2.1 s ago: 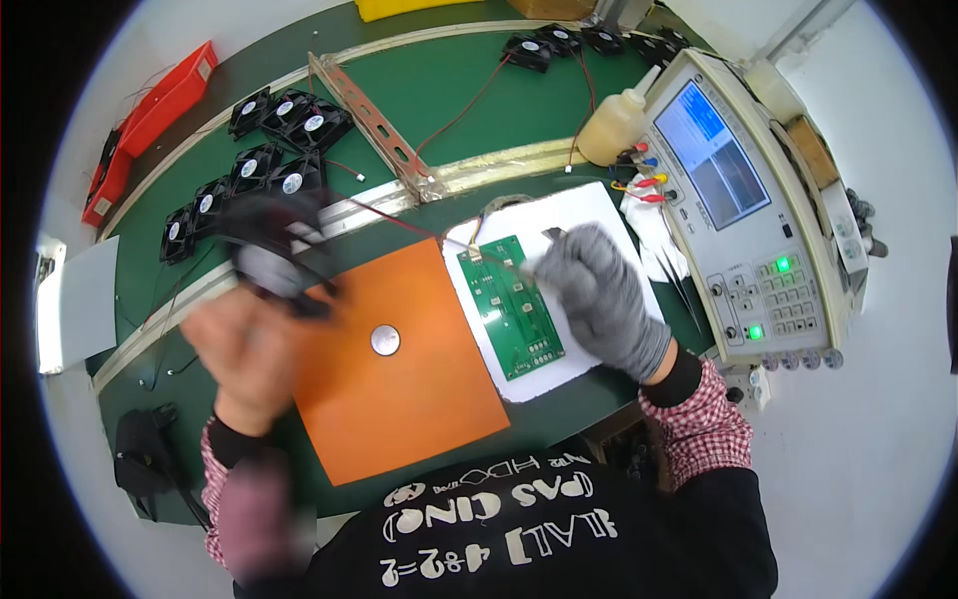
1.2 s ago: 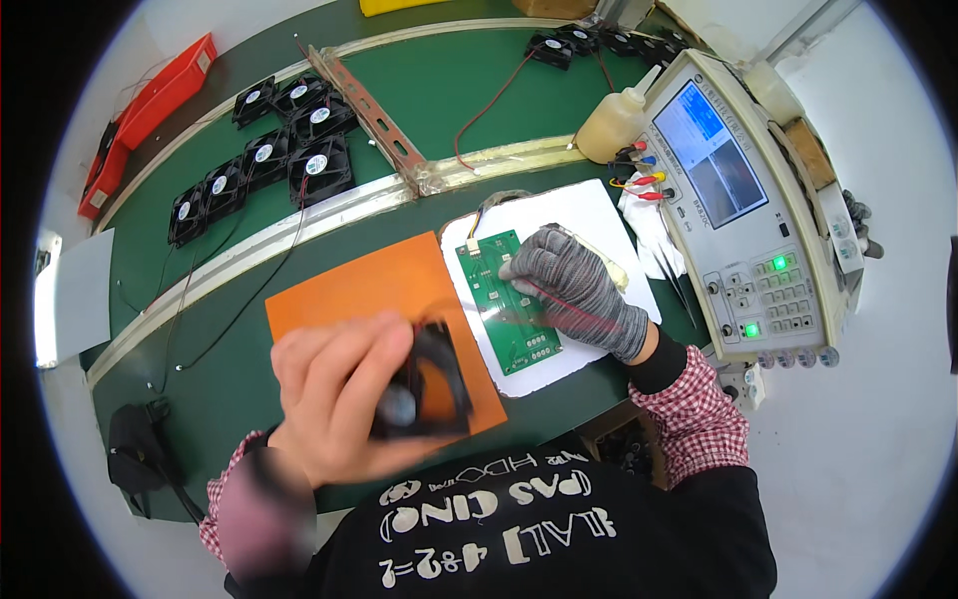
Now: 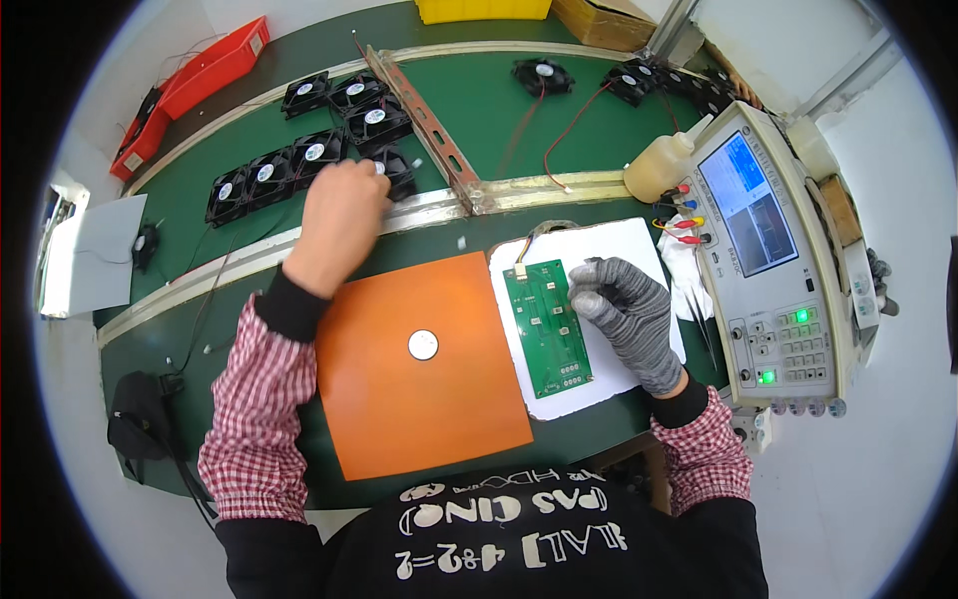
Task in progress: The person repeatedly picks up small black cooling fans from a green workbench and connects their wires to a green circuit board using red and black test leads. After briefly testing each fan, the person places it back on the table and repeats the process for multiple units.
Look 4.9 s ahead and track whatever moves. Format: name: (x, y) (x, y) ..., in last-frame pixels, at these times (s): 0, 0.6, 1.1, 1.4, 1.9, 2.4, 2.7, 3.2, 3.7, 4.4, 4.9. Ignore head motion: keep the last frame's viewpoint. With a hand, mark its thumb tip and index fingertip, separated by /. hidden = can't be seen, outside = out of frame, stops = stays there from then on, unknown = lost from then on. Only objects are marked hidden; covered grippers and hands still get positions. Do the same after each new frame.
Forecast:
black cooling fan: (386, 174) (272, 241) (450, 349) (456, 368) (449, 522) (522, 328) (616, 83) stops
black cooling fan: (377, 120) (377, 120) (377, 120) (377, 120) (377, 120) (377, 120) (375, 121) (438, 357) (440, 358) (448, 362) (444, 553)
left hand: (385, 204)/(372, 199) (230, 197)/(245, 182) (459, 405)/(452, 288) (452, 387)/(456, 317) outside/(435, 411) (500, 356)/(522, 236) (379, 141)/(379, 121) (359, 383)/(371, 389) (425, 413)/(420, 375) (452, 415)/(449, 305) outside/(445, 438)
right hand: (567, 310)/(570, 270) (575, 416)/(568, 403) (564, 311)/(546, 297) (561, 311)/(544, 295) (555, 314)/(544, 294) (560, 312)/(553, 294) (585, 292)/(589, 261) (573, 342)/(554, 316) (564, 314)/(565, 299) (568, 317)/(557, 314) (554, 323)/(550, 311)

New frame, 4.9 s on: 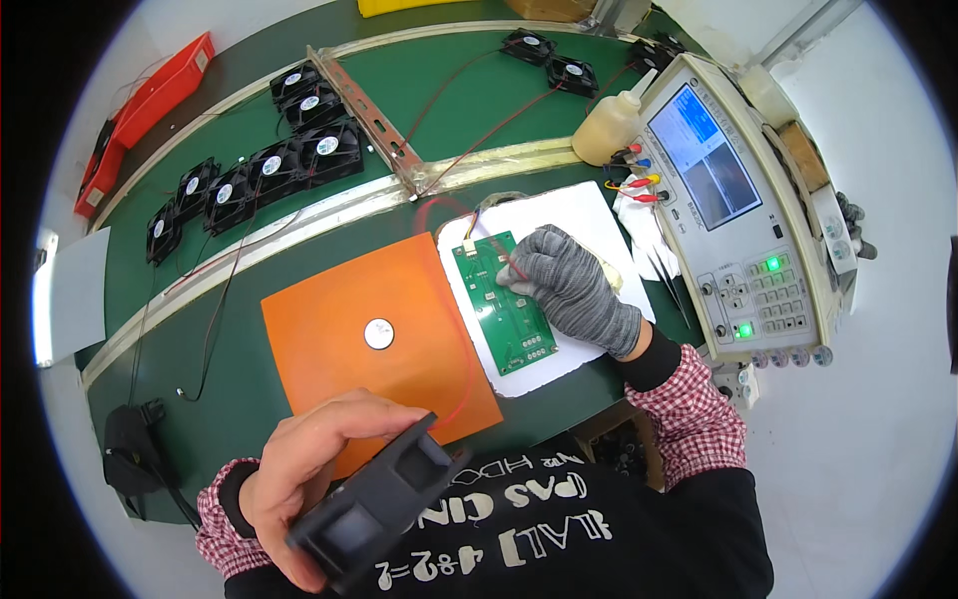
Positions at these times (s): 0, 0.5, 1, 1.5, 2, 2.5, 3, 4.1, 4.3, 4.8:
black cooling fan: (374, 506) (326, 481) (559, 79) stops
black cooling fan: (313, 106) (313, 106) (313, 106) (325, 215) (367, 370) (390, 370) (345, 490) (511, 64) stops
black cooling fan: (329, 151) (329, 151) (329, 151) (329, 151) (329, 151) (329, 151) (329, 151) (370, 210) (407, 231) (400, 369)
left hand: (407, 575)/(387, 397) (350, 569)/(407, 396) (380, 179)/(362, 108) (445, 337)/(359, 193) (356, 322)/(350, 309) (402, 402)/(384, 338) (345, 497)/(282, 431) (367, 241)/(371, 155) (407, 267)/(379, 162) (410, 411)/(391, 306)
right hand: (514, 292)/(508, 279) (516, 290)/(509, 281) (526, 263)/(524, 239) (512, 455)/(480, 429) (525, 286)/(516, 271) (517, 288)/(505, 277) (517, 290)/(512, 280) (531, 279)/(535, 228) (476, 357)/(470, 279) (587, 252)/(583, 225)

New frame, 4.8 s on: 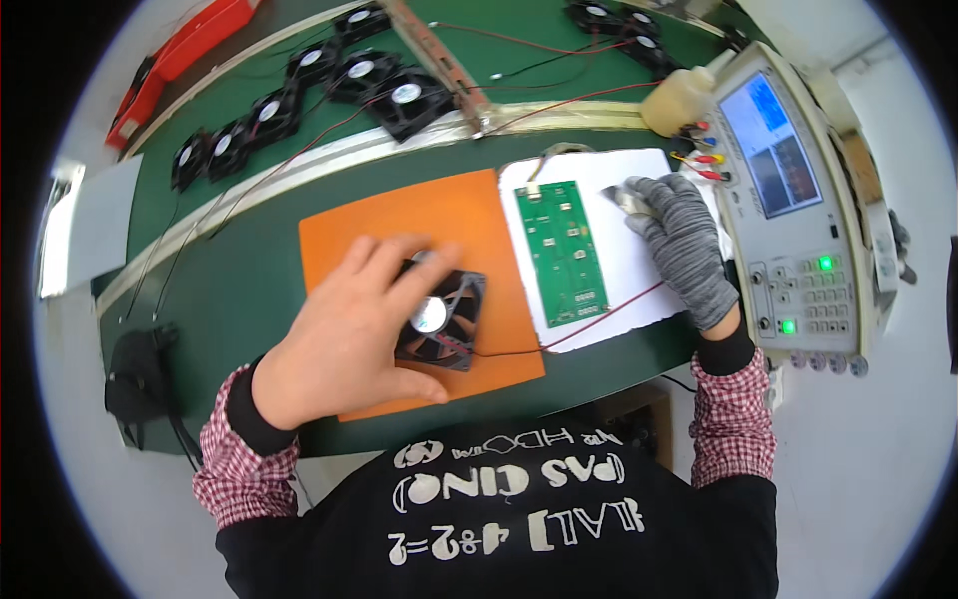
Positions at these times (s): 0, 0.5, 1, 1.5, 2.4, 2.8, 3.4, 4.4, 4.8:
black cooling fan: (439, 316) (477, 319) (477, 316) (478, 315) (514, 308) (506, 318) (472, 329) stops
pale utility knife: (635, 205) (514, 308) (532, 320) (512, 305) (570, 316) (523, 359) (510, 364) (507, 324) (505, 320)
left hand: (443, 364)/(434, 246) (469, 373)/(448, 270) (473, 370)/(451, 266) (472, 370)/(452, 264) (483, 318)/(475, 324) (484, 300)/(474, 294) (461, 331)/(454, 297) (465, 397)/(438, 286) (457, 392)/(437, 285)
right hand: (640, 218)/(638, 189) (525, 325)/(519, 288) (512, 318)/(521, 297) (501, 313)/(517, 292) (530, 336)/(573, 308) (499, 388)/(528, 352) (483, 386)/(505, 356) (502, 338)/(501, 306) (501, 333)/(501, 301)

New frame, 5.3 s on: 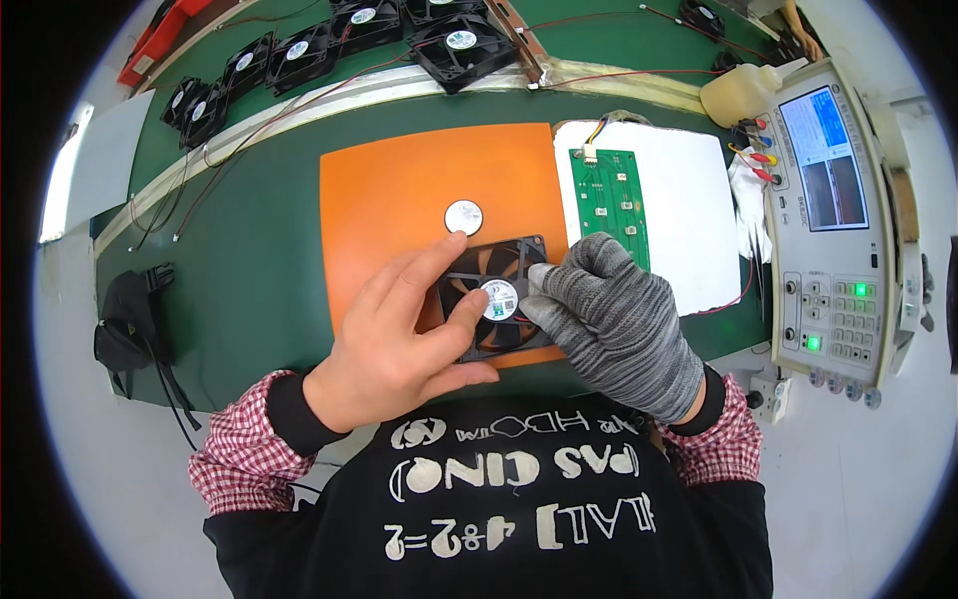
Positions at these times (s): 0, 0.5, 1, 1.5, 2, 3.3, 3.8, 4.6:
black cooling fan: (497, 298) (508, 301) (379, 132) (491, 247) (550, 345) outside stops
black cooling fan: (463, 49) (463, 49) (463, 49) (463, 49) (463, 49) (499, 232) (505, 225) (513, 248)
pale utility knife: (618, 255) (674, 218) (719, 189) stops
left hand: (482, 374)/(476, 302) (497, 363)/(509, 262) (392, 180)/(373, 65) (480, 324)/(508, 192) (500, 396)/(529, 249) (426, 273)/(437, 258) (507, 299)/(512, 193) (491, 321)/(506, 192)
right hand: (540, 305)/(543, 274) (633, 239)/(656, 185) (655, 227)/(653, 217) (628, 213)/(625, 195) (618, 212)/(611, 203) (601, 61)/(601, 50) (623, 89)/(599, 50) (627, 213)/(626, 196)

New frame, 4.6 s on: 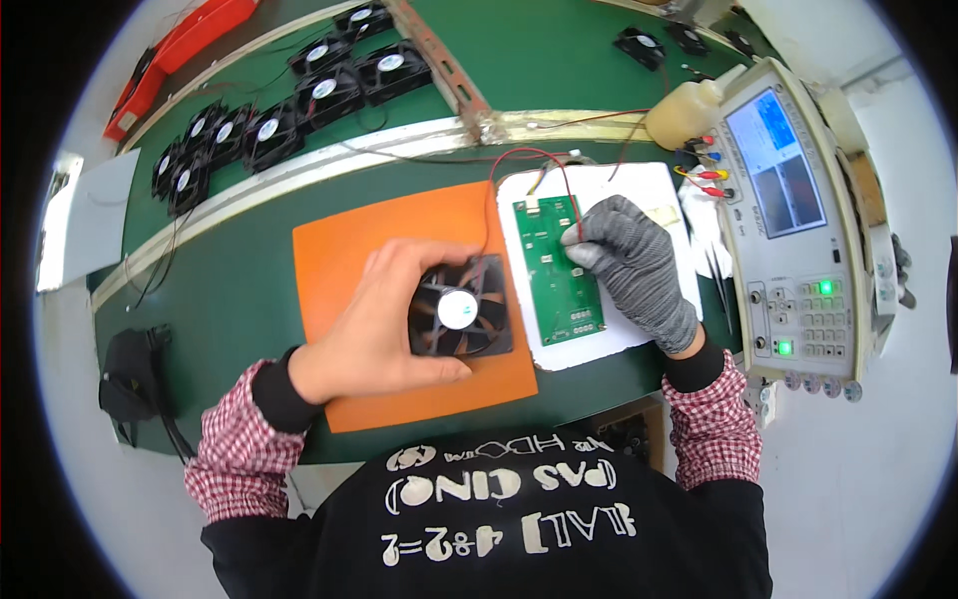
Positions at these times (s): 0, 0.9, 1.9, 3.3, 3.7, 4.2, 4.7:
black cooling fan: (458, 307) (433, 405) (638, 3) stops
black cooling fan: (394, 70) (394, 70) hidden (411, 432) (494, 339) outside outside
black cooling fan: (328, 94) (328, 94) (328, 94) (328, 94) (328, 94) (475, 85) (240, 192)
left hand: (455, 369)/(455, 254) (424, 511)/(425, 327) (531, 424)/(587, 413) (426, 551)/(400, 327) (503, 449)/(527, 211) (484, 143)/(454, 49) (183, 153)/(206, 138)
right hand: (577, 255)/(573, 239) (580, 256)/(566, 246) (547, 348)/(529, 274) (563, 270)/(572, 253) (558, 269)/(568, 254) (578, 254)/(615, 161) (585, 273)/(586, 253)

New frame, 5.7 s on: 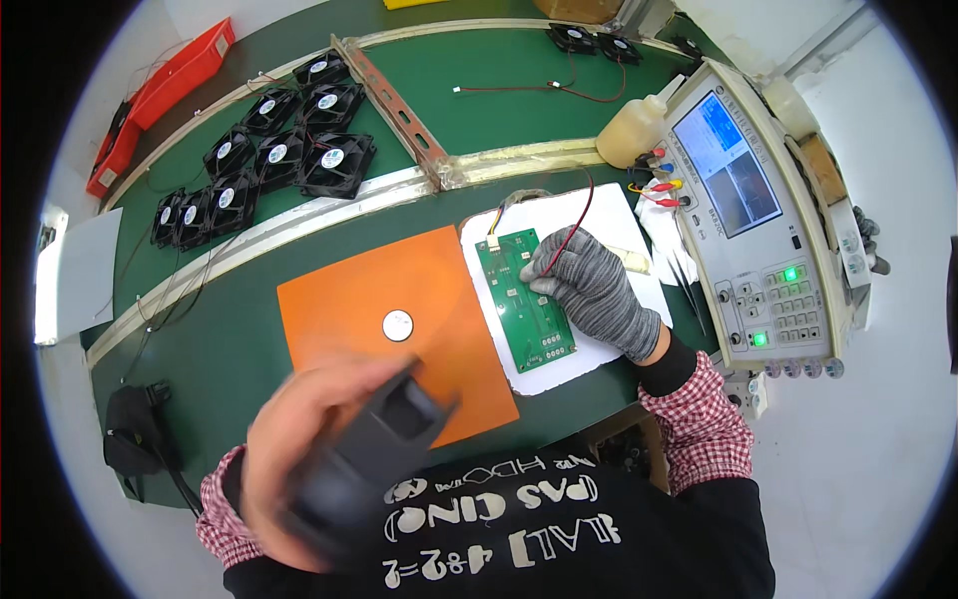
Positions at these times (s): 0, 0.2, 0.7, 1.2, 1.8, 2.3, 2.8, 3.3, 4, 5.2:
black cooling fan: (367, 464) (398, 431) (544, 48) (544, 48) (544, 48) hidden hidden hidden hidden hidden
black cooling fan: (337, 165) (337, 165) (358, 166) (464, 362) (325, 265) (423, 324) (370, 487) (561, 36) stops
black cooling fan: (280, 159) (280, 159) (280, 159) (280, 159) (280, 159) (280, 159) (280, 159) (358, 157) (300, 248) (247, 481)
left hand: (421, 498)/(364, 347) (434, 495)/(410, 325) (373, 193)/(358, 188) (419, 396)/(431, 401) (303, 322)/(308, 317) (444, 369)/(416, 272) (405, 523)/(359, 407) (383, 174)/(370, 146) (289, 307)/(292, 298) (305, 470)/(323, 423)
right hand: (533, 290)/(529, 275) (531, 289)/(529, 277) (551, 267)/(555, 237) (513, 320)/(490, 268) (570, 267)/(564, 250) (538, 288)/(535, 271) (535, 290)/(530, 273) (554, 260)/(558, 240) (561, 268)/(548, 258) (538, 284)/(525, 274)

